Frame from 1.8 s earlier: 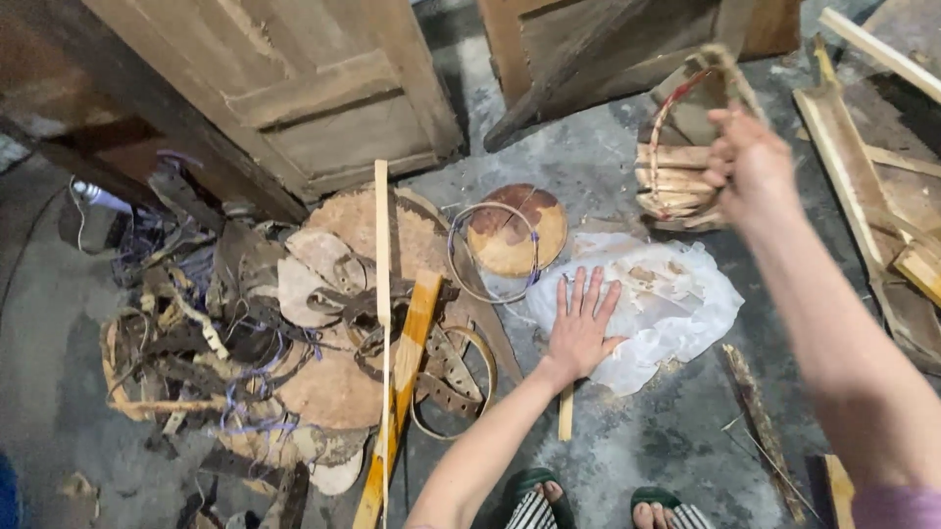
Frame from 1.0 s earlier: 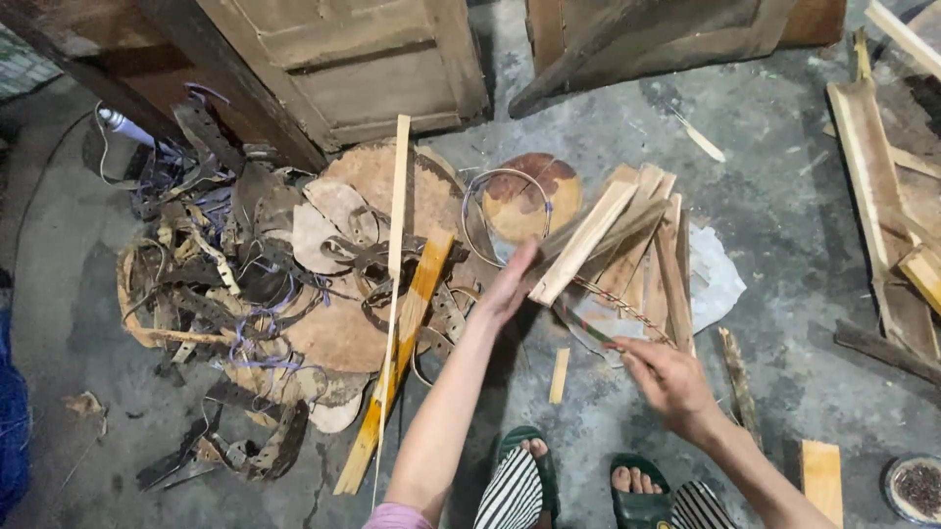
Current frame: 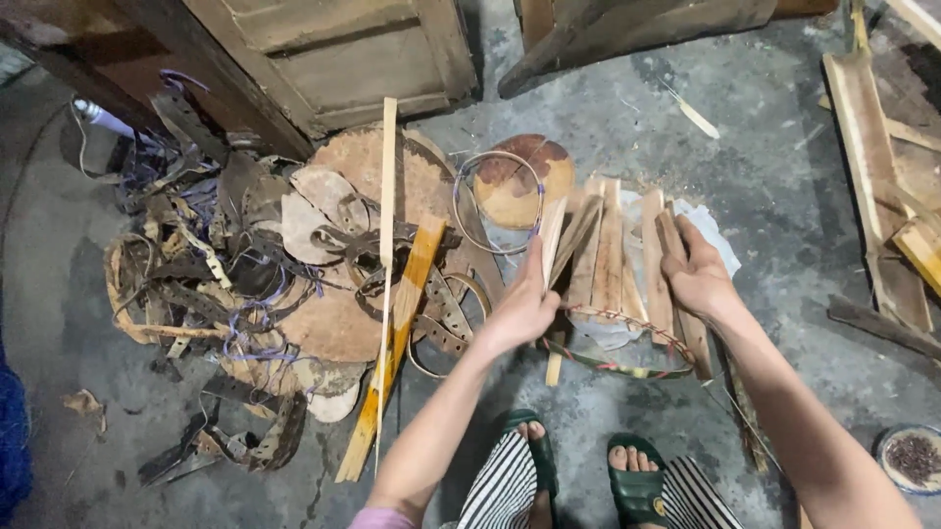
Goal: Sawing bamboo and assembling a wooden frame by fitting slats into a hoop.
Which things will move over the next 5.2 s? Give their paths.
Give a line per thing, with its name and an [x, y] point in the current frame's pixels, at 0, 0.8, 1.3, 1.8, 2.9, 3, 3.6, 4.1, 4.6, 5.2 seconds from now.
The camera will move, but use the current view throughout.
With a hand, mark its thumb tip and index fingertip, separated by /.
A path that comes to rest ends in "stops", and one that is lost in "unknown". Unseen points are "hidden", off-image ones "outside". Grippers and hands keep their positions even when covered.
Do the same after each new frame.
wooden slat frame with red-green braided hoop: [622, 279] [616, 282] [615, 279] [617, 280] [603, 275] [601, 275] [598, 279] [602, 286] stops
bamboo hoop with purple ties: [498, 203] [498, 203] [498, 203] [498, 203] [498, 203] [498, 203] [498, 203] [496, 199] [482, 134] [657, 150]
left hand: [553, 298]/[541, 237] [538, 241]/[535, 252] [548, 249]/[542, 259] [565, 269]/[541, 269] [515, 268]/[520, 273] [520, 279]/[528, 283] [529, 293]/[534, 299] [477, 231]/[459, 232] [450, 183]/[434, 175] [596, 195]/[597, 164]
right hand: [669, 256]/[683, 216] [678, 257]/[687, 244] [625, 249]/[624, 217] [610, 287]/[608, 226] [660, 242]/[671, 224] [657, 244]/[684, 213] [630, 262]/[616, 230] [632, 259]/[617, 233] [633, 260]/[619, 233] [636, 256]/[631, 233]

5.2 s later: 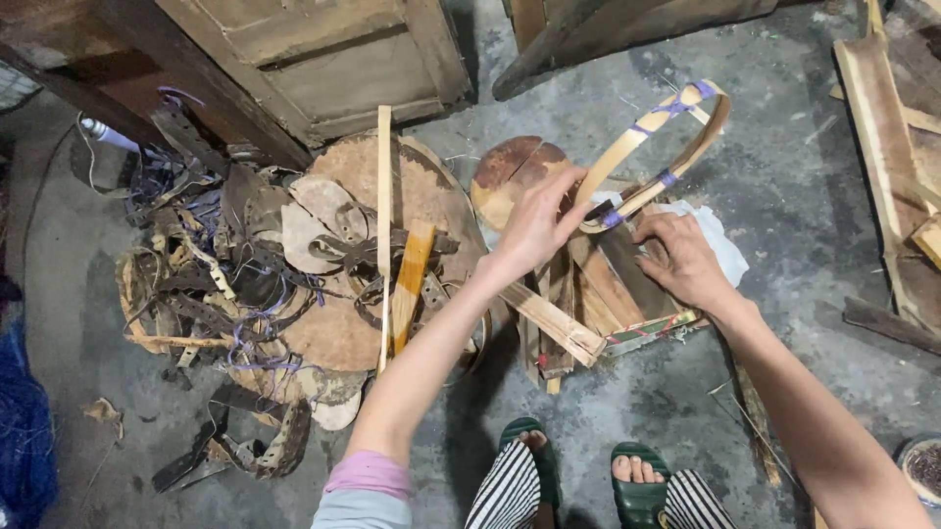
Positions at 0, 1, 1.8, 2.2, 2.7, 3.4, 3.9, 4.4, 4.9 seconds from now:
bamboo hoop with purple ties: [650, 154] [658, 173] [662, 164] [662, 182] [648, 166] [591, 189] [582, 220] [635, 185] [638, 204]
left hand: [588, 203]/[589, 171] [599, 252]/[601, 185] [609, 214]/[607, 193] [602, 224]/[610, 198] [600, 205]/[588, 209] [548, 248]/[535, 252] [566, 265]/[538, 259] [574, 183]/[584, 174] [613, 207]/[615, 188]
right hand: [637, 262]/[631, 237] [637, 248]/[634, 219] [638, 246]/[632, 212] [637, 244]/[636, 225] [643, 246]/[634, 205] [645, 255]/[637, 190] [642, 250]/[628, 220] [637, 241]/[624, 227] [638, 248]/[625, 235]

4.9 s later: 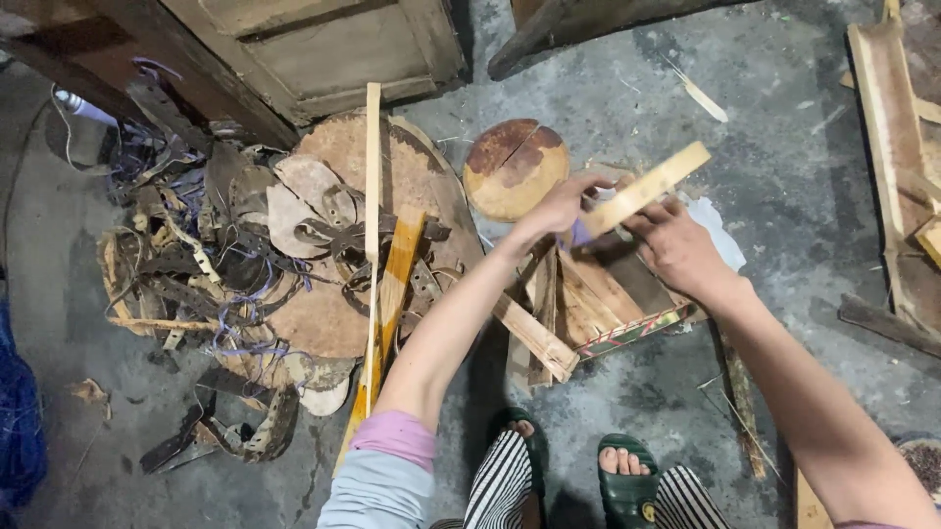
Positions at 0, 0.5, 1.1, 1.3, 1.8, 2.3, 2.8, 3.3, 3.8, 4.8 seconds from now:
bamboo hoop with purple ties: [641, 195] [596, 214] [607, 219] [608, 218] [619, 211] [645, 225] [620, 230] [645, 218] [642, 231] [644, 222]
left hand: [615, 198]/[618, 177] [610, 225]/[615, 188] [600, 228]/[626, 179] [593, 211]/[625, 180] [612, 230]/[627, 179] [637, 229]/[647, 200] [628, 225]/[638, 199] [628, 222]/[640, 201] [627, 229]/[643, 195] [624, 218]/[637, 198]
right hand: [639, 242]/[627, 228] [632, 236]/[615, 218] [642, 230]/[633, 221] [661, 206]/[675, 182] [651, 203]/[650, 200] [654, 202]/[659, 196] [668, 218]/[663, 221] [667, 220]/[664, 217] [650, 218]/[657, 219] [657, 219]/[661, 218]

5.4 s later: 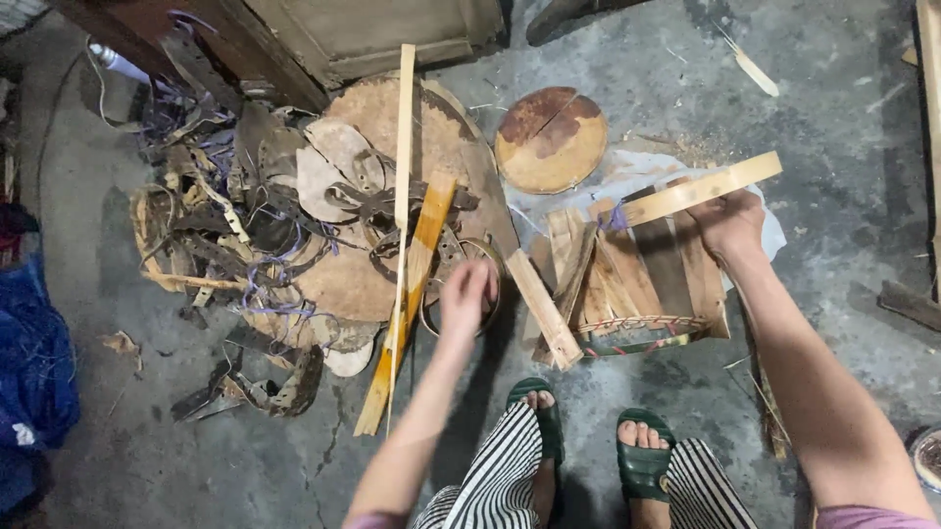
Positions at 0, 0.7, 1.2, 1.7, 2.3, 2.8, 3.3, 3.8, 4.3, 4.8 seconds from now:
bamboo hoop with purple ties: [695, 190] [697, 192] [677, 179] [645, 189] [681, 186] [681, 186] [682, 180] [687, 171] [686, 163] [668, 187]
left hand: [485, 262]/[495, 263] [555, 339]/[561, 325] [556, 340]/[538, 327] [559, 331]/[559, 310] [562, 343]/[547, 314] [576, 346]/[561, 318] [590, 340]/[556, 311] [591, 343]/[562, 324] [590, 338]/[550, 306] [591, 335]/[547, 302]
right hand: [721, 184]/[707, 173] [728, 196]/[728, 177] [682, 185]/[707, 189] [672, 190]/[692, 198] [684, 191]/[695, 183] [688, 191]/[702, 189] [681, 188]/[707, 201] [688, 192]/[703, 194] [723, 183]/[716, 171] [716, 188]/[709, 177]

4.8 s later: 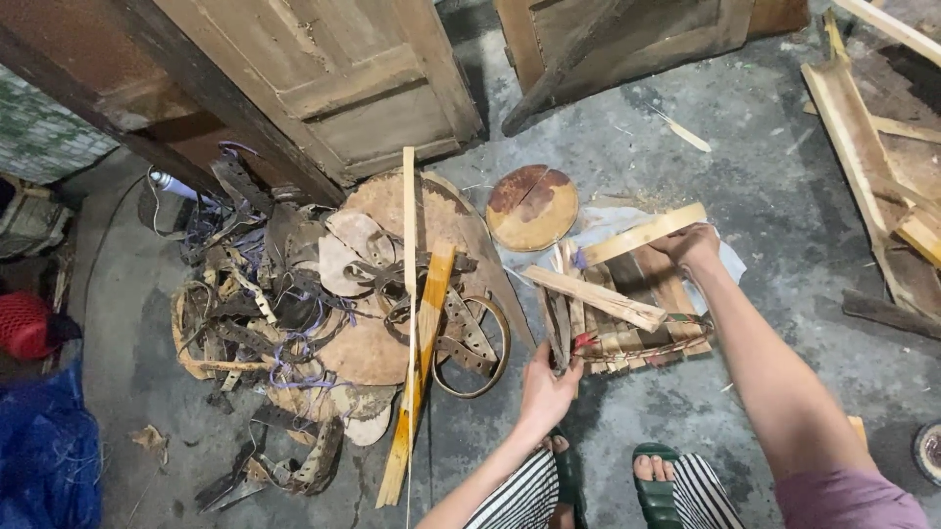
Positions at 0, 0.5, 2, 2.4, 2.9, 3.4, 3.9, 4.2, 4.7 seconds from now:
wooden slat frame with red-green braided hoop: [628, 307] [623, 307] [629, 315] [632, 322] [635, 323] [624, 319] [625, 325] [627, 329] [624, 334]
bamboo hoop with purple ties: [641, 237] [641, 224] [658, 226] [663, 237] [650, 232] [656, 225] [648, 252] stops
left hand: [583, 361]/[544, 339] [577, 363]/[555, 342] [615, 276]/[614, 240] [601, 276]/[621, 246] [596, 272]/[615, 253] [608, 283]/[610, 248] [609, 267]/[624, 245] [610, 268]/[628, 243] [616, 283]/[614, 251]
right hand: [681, 233]/[674, 224] [640, 233]/[660, 237] [654, 239]/[663, 238] [671, 228]/[671, 220] [654, 245]/[667, 241] [649, 246]/[660, 246] [660, 241]/[671, 240] [655, 258]/[680, 248] [654, 274]/[649, 260]

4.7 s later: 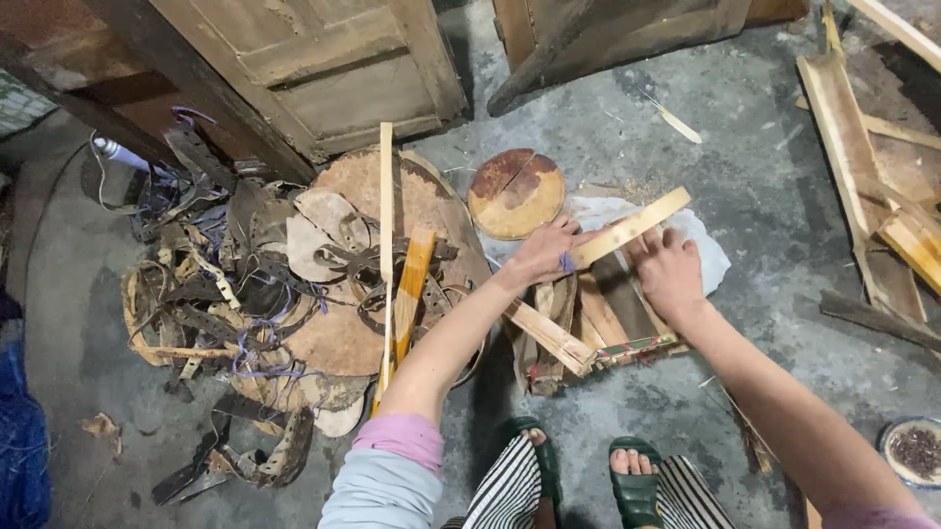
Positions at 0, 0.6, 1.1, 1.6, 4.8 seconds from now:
right hand: [635, 258]/[631, 244] [638, 261]/[627, 245] [633, 260]/[638, 254] [790, 333]/[790, 303] outside/[939, 352]

